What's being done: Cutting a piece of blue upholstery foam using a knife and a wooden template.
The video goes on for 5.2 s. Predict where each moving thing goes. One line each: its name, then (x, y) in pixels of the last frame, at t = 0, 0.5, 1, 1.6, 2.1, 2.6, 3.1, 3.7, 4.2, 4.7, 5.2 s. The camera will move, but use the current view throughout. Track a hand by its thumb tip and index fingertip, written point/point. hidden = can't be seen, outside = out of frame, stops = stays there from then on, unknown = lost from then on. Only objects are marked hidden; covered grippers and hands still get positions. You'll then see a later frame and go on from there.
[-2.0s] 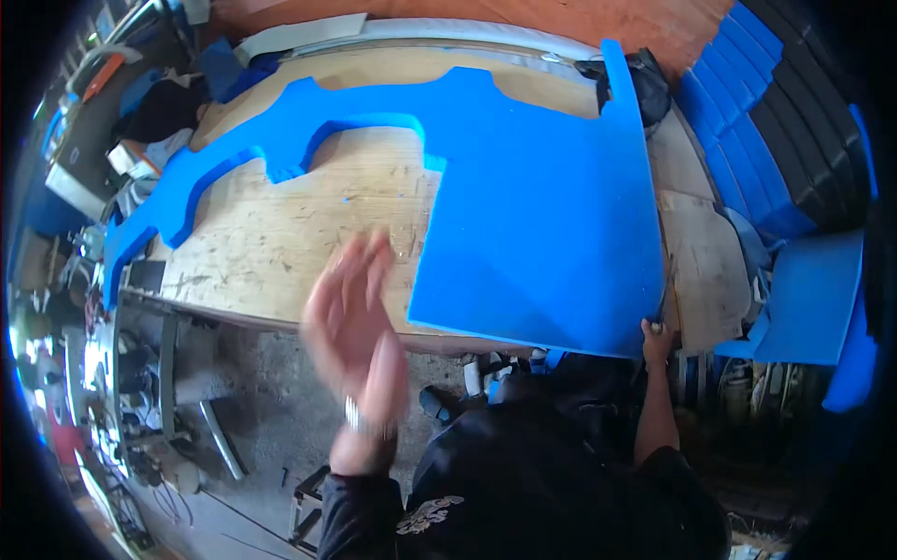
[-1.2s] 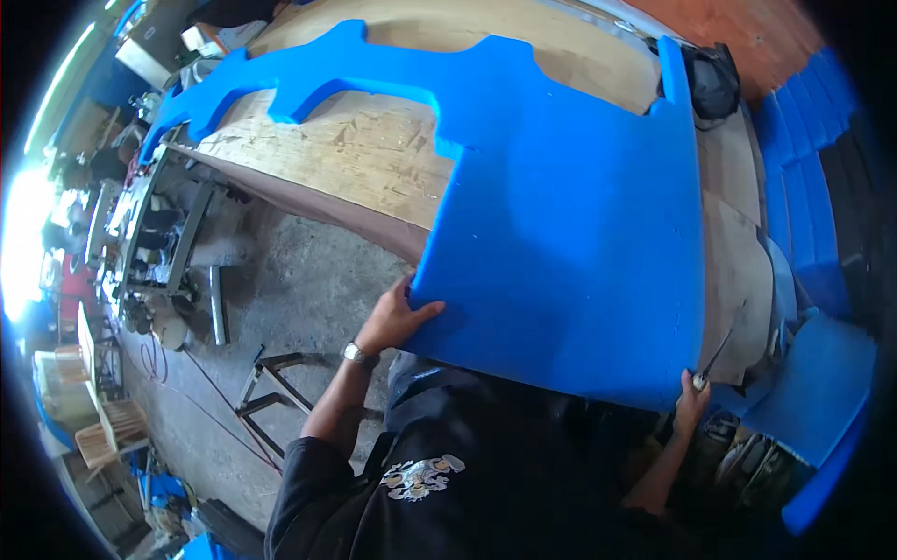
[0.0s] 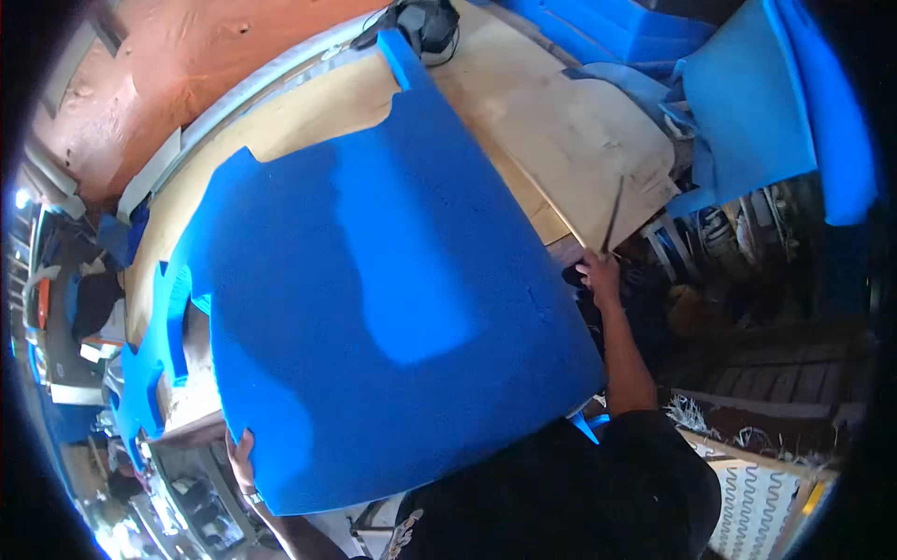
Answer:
large blue foam sheet with cutouts: (336, 266) (383, 243) (415, 274) (407, 291) (373, 318) (329, 392) (329, 400) (330, 399) (333, 401) (343, 399) (347, 399)
knife with white handle: (610, 231) (585, 169) (638, 252) (620, 253) (383, 332) (279, 417) (278, 425) (280, 427) (280, 426) (287, 421) (291, 424)
left hand: (246, 427)/(246, 401) (367, 362)/(365, 354) (402, 407)/(393, 391) (365, 349)/(371, 343) (351, 371)/(366, 368) (322, 418)/(334, 410) stops
right hand: (586, 247)/(588, 247) (585, 189)/(585, 187) (625, 262)/(634, 261) (611, 269)/(622, 271) (386, 344)/(378, 328) (278, 417)/(275, 409) (271, 422)/(274, 417) (275, 424)/(276, 421) (273, 423)/(275, 420) (283, 420)/(285, 416) (287, 422)/(290, 419)

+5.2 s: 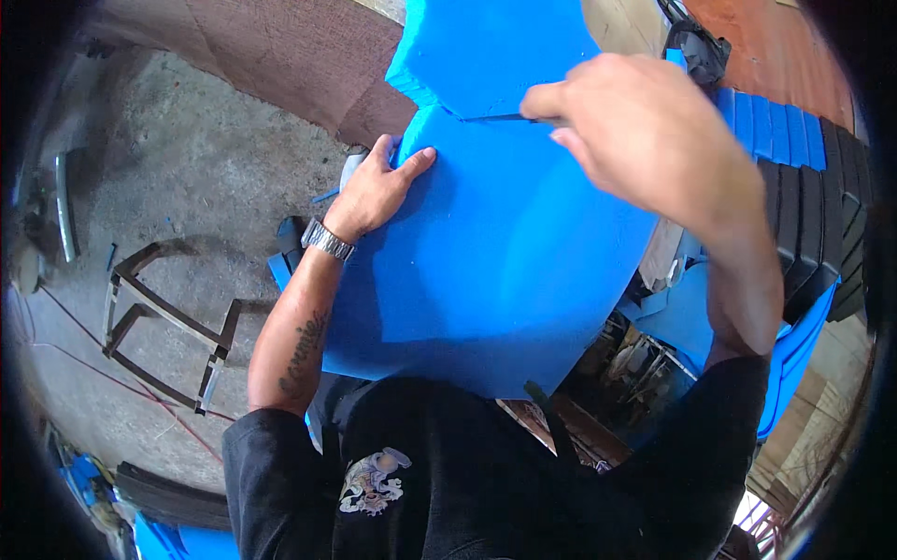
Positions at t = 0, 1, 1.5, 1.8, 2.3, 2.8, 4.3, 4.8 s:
large blue foam sheet with cutouts: (498, 161) (471, 164) (474, 163) (473, 167) (464, 170) (462, 167) (455, 181) (472, 157)
knife with white handle: (524, 119) (514, 124) (487, 125) (500, 123) (494, 116) (491, 114) (537, 97) (524, 88)
left hand: (431, 150)/(396, 143) (405, 158)/(380, 151) (404, 165)/(384, 159) (404, 167)/(386, 162) (397, 174)/(380, 166) (424, 128)/(396, 113) (399, 136)/(374, 122) (393, 130)/(371, 114)
right hand: (571, 122)/(551, 116) (575, 136)/(541, 122) (540, 127)/(515, 117) (561, 127)/(542, 115) (536, 115)/(516, 105) (515, 111)/(503, 95) (563, 105)/(553, 89) (552, 87)/(540, 80)

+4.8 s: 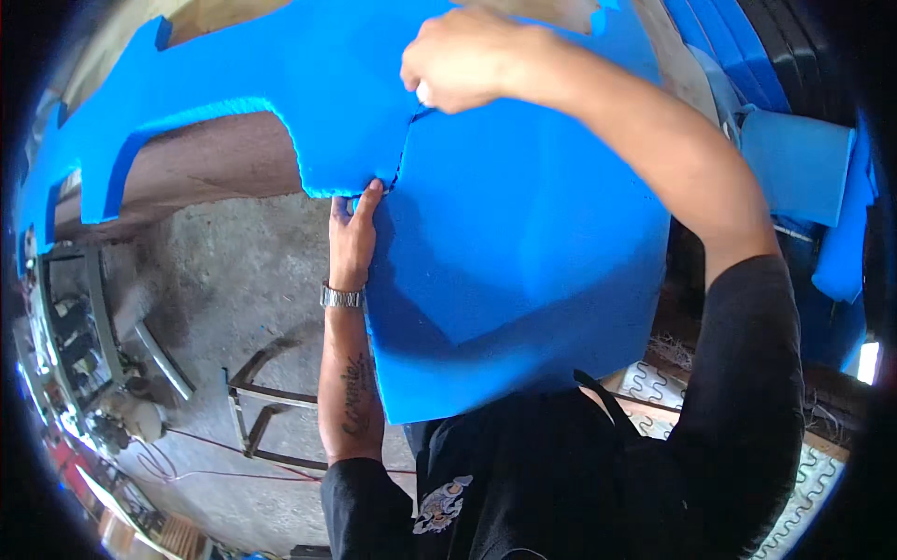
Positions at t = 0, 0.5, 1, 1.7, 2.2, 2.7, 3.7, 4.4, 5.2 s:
large blue foam sheet with cutouts: (448, 165) (446, 156) (472, 141) (477, 134) (482, 132) (473, 131) (475, 132) (470, 134) (483, 136)
knife with white handle: (425, 104) (432, 83) (480, 47) (507, 41) (533, 37) (542, 29) (565, 36) (580, 44) (624, 66)
left hand: (375, 184)/(362, 178) (367, 177)/(355, 170) (389, 161)/(375, 159) (391, 153)/(372, 152) (386, 150)/(374, 150) (379, 152)/(363, 154) (382, 153)/(354, 162) (376, 153)/(351, 156) (419, 177)/(384, 169)
right hand: (440, 89)/(435, 88) (453, 60)/(447, 57) (520, 25)/(517, 15) (548, 21)/(548, 20) (562, 26)/(570, 23) (575, 30)/(559, 30) (604, 41)/(595, 43) (620, 45)/(613, 42) (651, 63)/(629, 53)

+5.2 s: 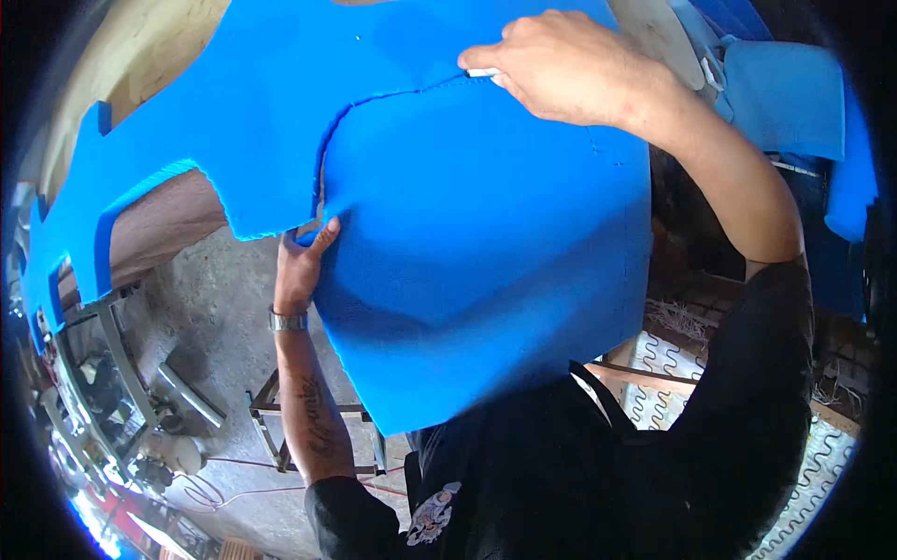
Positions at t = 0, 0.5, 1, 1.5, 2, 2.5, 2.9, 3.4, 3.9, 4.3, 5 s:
large blue foam sheet with cutouts: (395, 165) (381, 171) (375, 166) (371, 166) (372, 166) (372, 168) (383, 163) (380, 165) (376, 167) stops
knife with white handle: (469, 74) (442, 79) (421, 88) (423, 91) (444, 90) (458, 91) (468, 94) (478, 93) (482, 98) (507, 89) (502, 102)
left hand: (335, 224)/(316, 216) (324, 230)/(311, 218) (308, 226)/(299, 220) (307, 226)/(297, 225) (303, 227)/(295, 226) (302, 226)/(293, 223) (306, 224)/(289, 217) (304, 226)/(287, 220) (303, 227)/(285, 222) (296, 232)/(281, 229) (296, 230)/(277, 226)
right hand: (500, 59)/(478, 54) (494, 66)/(466, 66) (459, 79)/(419, 81) (463, 85)/(427, 85) (470, 88)/(443, 83) (495, 91)/(470, 82) (488, 97)/(461, 89) (507, 94)/(482, 85) (501, 100)/(481, 90) (535, 93)/(517, 86) (527, 103)/(501, 92)

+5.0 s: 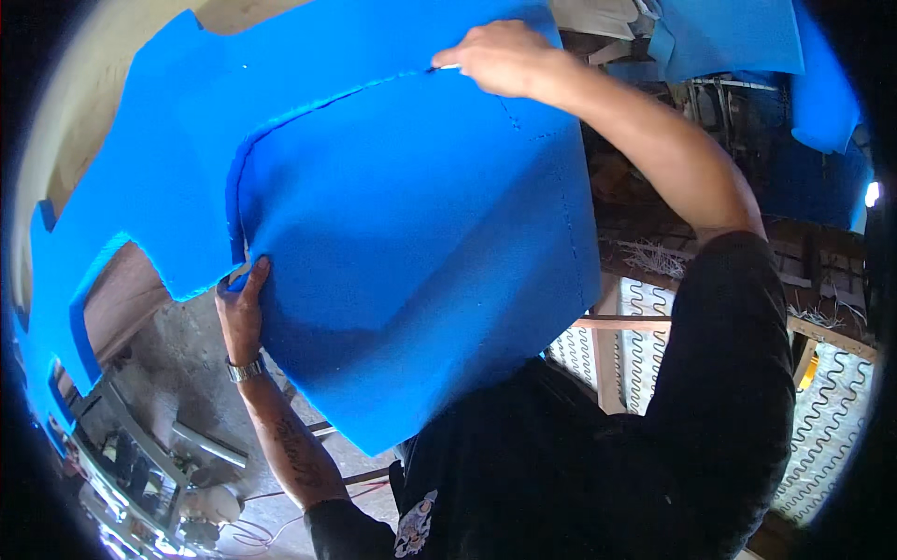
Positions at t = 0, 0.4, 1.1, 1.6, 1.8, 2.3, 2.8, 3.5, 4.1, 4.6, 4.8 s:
large blue foam sheet with cutouts: (325, 175) (315, 175) (308, 175) (310, 181) (309, 183) (308, 176) (344, 125) hidden hidden hidden (339, 142)
knife with white handle: (443, 67) (463, 44) (440, 53) (434, 66) (436, 67) (455, 47) (479, 12) (452, 21) (480, 32) (497, 47) (466, 56)
left hand: (259, 261)/(240, 262) (248, 268)/(234, 268) (190, 278)/(215, 259) (199, 275)/(226, 261) (200, 273)/(212, 263) (203, 285)/(205, 269) (428, 28)/outside unknown
right hand: (470, 61)/(439, 58) (497, 38)/(475, 32) (469, 45)/(460, 45) (460, 60)/(454, 62) (459, 56)/(450, 50) (480, 34)/(470, 36) (498, 8)/(479, 7) (488, 18)/(460, 15) (505, 32)/(489, 26) (523, 54)/(504, 43) (486, 61)/(479, 55)

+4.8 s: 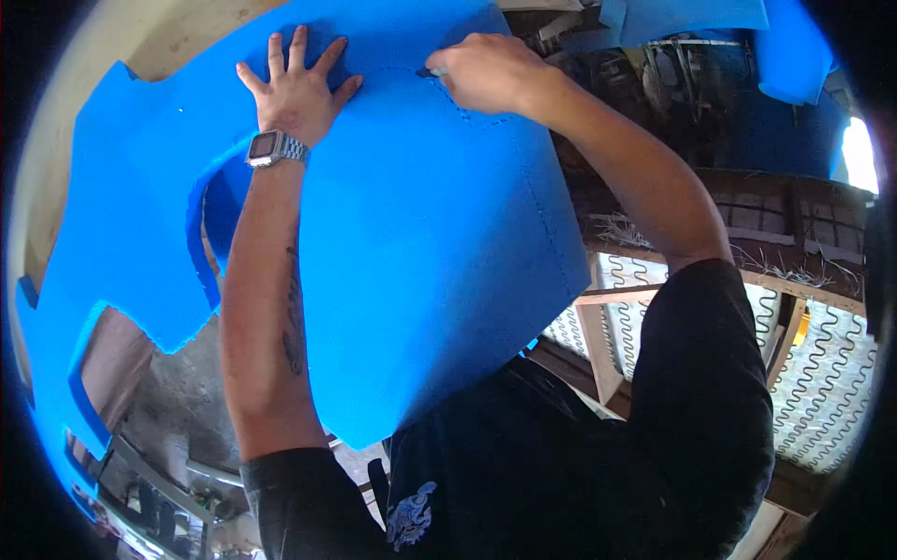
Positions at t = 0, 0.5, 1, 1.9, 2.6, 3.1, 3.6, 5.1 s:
large blue foam sheet with cutouts: (317, 175) (312, 181) (308, 183) (289, 184) (299, 180) (305, 177) (307, 176) (311, 186)
knife with white handle: (432, 71) (449, 87) (484, 112) (432, 99) (456, 107) (461, 111) (479, 112) (513, 136)
left hand: (354, 77)/(339, 38) (348, 80)/(334, 41) (341, 83)/(328, 44) (328, 85)/(311, 46) (340, 83)/(318, 41) (344, 80)/(325, 37) (350, 79)/(333, 36) (311, 369)/(301, 355)
right hand: (454, 75)/(444, 68) (468, 100)/(459, 86) (506, 129)/(495, 110) (444, 111)/(434, 94) (468, 114)/(460, 102) (472, 116)/(465, 104) (496, 116)/(489, 108) (526, 140)/(515, 123)

